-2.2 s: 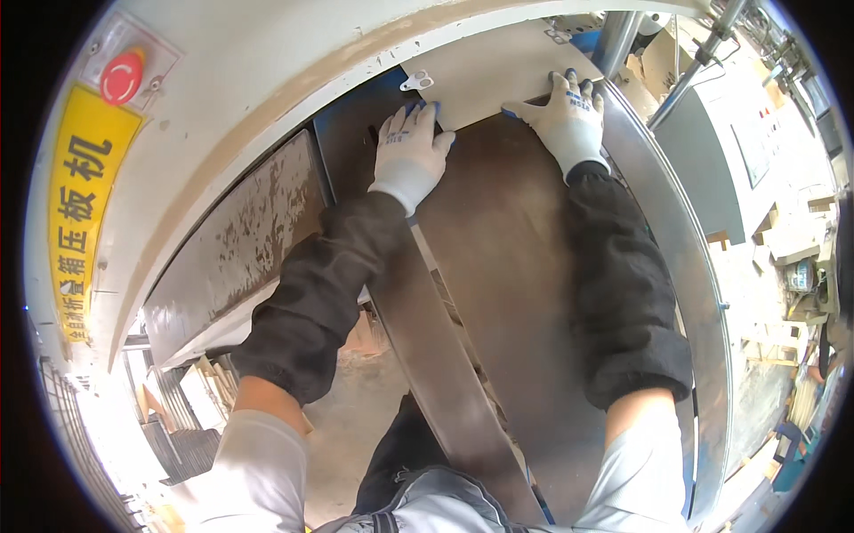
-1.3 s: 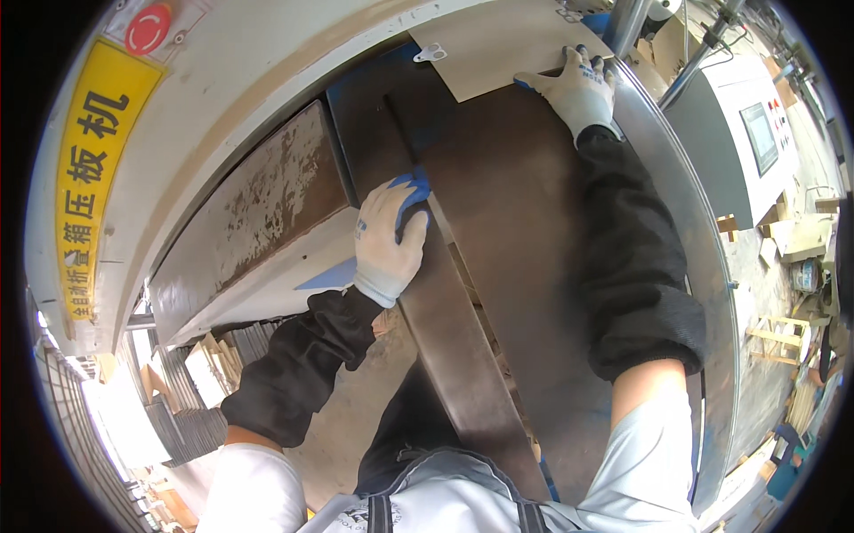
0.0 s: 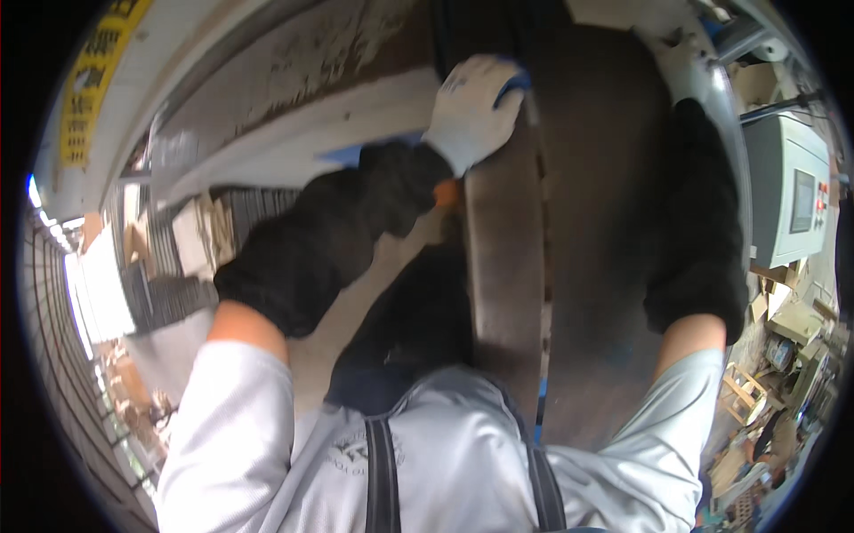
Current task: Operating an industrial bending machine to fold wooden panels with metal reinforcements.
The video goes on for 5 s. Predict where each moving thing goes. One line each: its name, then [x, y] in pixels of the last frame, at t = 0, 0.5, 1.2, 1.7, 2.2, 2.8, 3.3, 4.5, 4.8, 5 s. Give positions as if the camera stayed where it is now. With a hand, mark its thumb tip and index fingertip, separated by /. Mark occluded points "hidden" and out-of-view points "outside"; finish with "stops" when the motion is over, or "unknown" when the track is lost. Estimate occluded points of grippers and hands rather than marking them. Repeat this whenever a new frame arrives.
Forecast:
hinged plywood panel with metal strips: [621, 16] outside outside outside outside [618, 7] [619, 5] [612, 179] [625, 155] [633, 126]
left hand: [515, 94]/[517, 77] [495, 100]/[505, 83] [495, 102]/[506, 88] [494, 106]/[503, 89] [491, 106]/[502, 90] [487, 105]/[501, 88] [492, 107]/[505, 97] [514, 116]/[517, 97] [525, 134]/[523, 92] [538, 116]/[527, 71]
right hand: [633, 35]/[675, 35] [624, 29]/[677, 30] [622, 28]/[676, 28] [621, 27]/[675, 27] [620, 25]/[673, 26] [621, 25]/[673, 25] [651, 10]/[687, 28] [600, 336]/[657, 333] [621, 307]/[681, 304] [641, 274]/[703, 268]

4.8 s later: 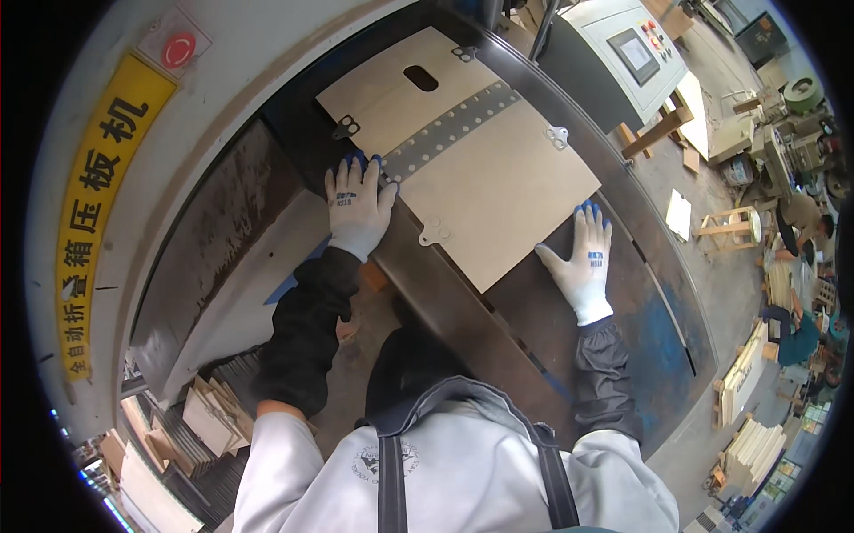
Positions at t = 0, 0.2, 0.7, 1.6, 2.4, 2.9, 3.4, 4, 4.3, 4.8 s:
hinged plywood panel with metal strips: [460, 149] [455, 126] [449, 93] [448, 84] stops
left hand: [391, 185]/[373, 159] [393, 167]/[368, 142] [378, 121]/[354, 103] [381, 104]/[358, 87] [369, 105]/[349, 89] [379, 103]/[358, 85] [378, 103]/[357, 86] [382, 102]/[357, 85] [384, 103]/[359, 84] [389, 143]/[369, 119]
right hand: [541, 247]/[582, 209] [537, 215]/[579, 173] [523, 174]/[555, 126] [507, 151]/[541, 112] [499, 150]/[531, 113] [506, 149]/[541, 113] stops

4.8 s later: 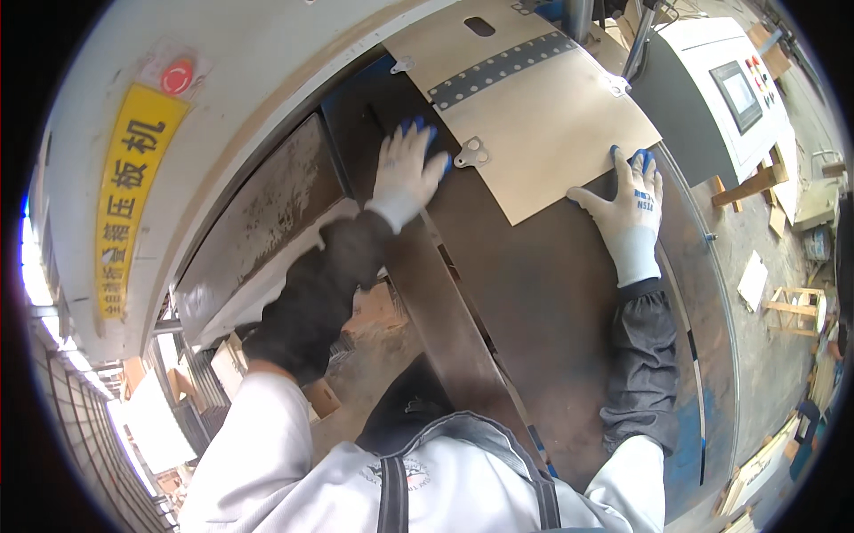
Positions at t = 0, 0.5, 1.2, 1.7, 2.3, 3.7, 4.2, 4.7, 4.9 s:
left hand: [444, 160]/[426, 129] [423, 232]/[416, 200] [423, 234]/[417, 204] [420, 234]/[415, 204] [437, 112]/[423, 85] [441, 120]/[423, 93] [442, 120]/[424, 94] [436, 121]/[423, 94] [434, 119]/[422, 92]

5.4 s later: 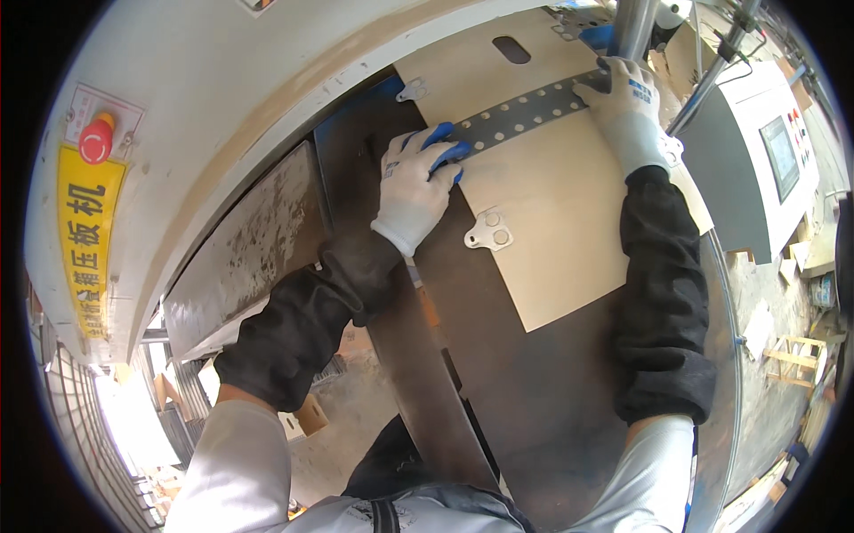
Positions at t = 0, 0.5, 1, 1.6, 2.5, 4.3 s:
hinged plywood panel with metal strips: [536, 147] [532, 145] [537, 148] [561, 145] [564, 279] [568, 303]
left hand: [450, 170]/[457, 148] [440, 169]/[447, 151] [441, 165]/[449, 149] [433, 164]/[442, 143] [398, 260]/[383, 228] [411, 245]/[401, 213]
right hand: [582, 84]/[609, 58] [573, 86]/[596, 76] [577, 89]/[596, 80] [591, 257]/[663, 236] [649, 476]/[669, 471] [585, 507]/[650, 481]

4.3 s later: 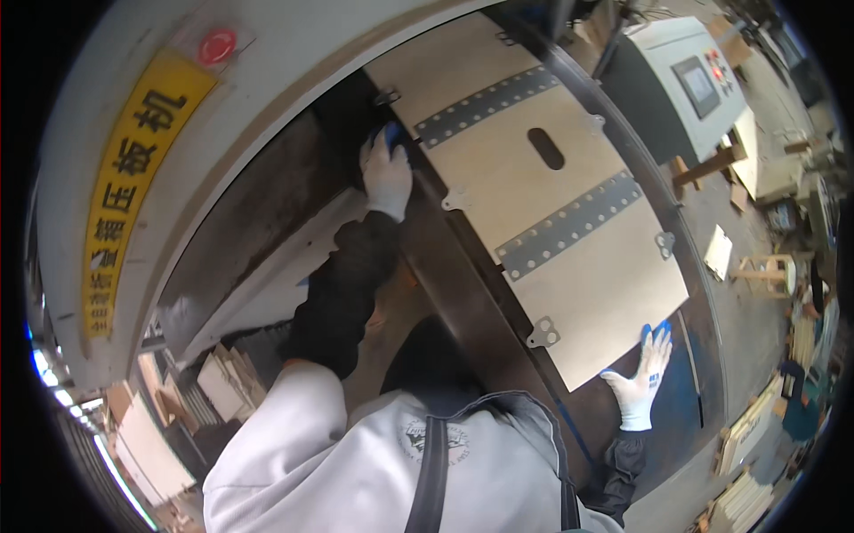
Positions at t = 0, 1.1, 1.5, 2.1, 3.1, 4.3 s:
left hand: [399, 148]/[389, 126] [395, 148]/[391, 126] [412, 139]/[399, 122] [406, 138]/[405, 118] [402, 137]/[393, 120] [415, 143]/[403, 124]
right hand: [599, 372]/[650, 327] [601, 366]/[650, 325] [604, 360]/[651, 320] [594, 362]/[642, 322] [597, 359]/[645, 318] [610, 177]/[633, 163]

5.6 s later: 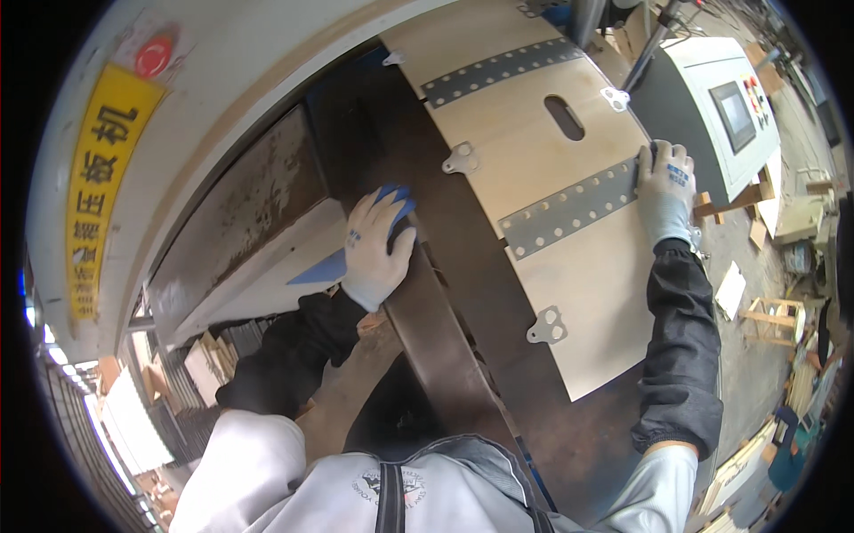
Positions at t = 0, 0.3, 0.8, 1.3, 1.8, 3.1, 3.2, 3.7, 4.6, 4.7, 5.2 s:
hinged plywood panel with metal strips: [536, 144] [539, 138] [536, 139] [541, 138] [537, 141] [551, 135] [561, 148] [538, 145] [605, 319] [598, 323] [574, 359]
left hand: [405, 231]/[405, 203] [407, 228]/[407, 203] [402, 226]/[404, 205] [409, 229]/[407, 202] [403, 229]/[405, 208] [407, 220]/[410, 206] [414, 224]/[417, 212] [411, 239]/[416, 234] [388, 330]/[395, 324] [395, 341]/[401, 330] [469, 425]/[476, 418]
right hand: [647, 149]/[658, 146] [645, 146]/[658, 145] [643, 147]/[657, 144] [646, 147]/[658, 147] [647, 149]/[658, 146] [639, 302]/[672, 294] [616, 354]/[654, 351] [627, 373]/[652, 346] outside/[635, 531] outside/[629, 532] outside

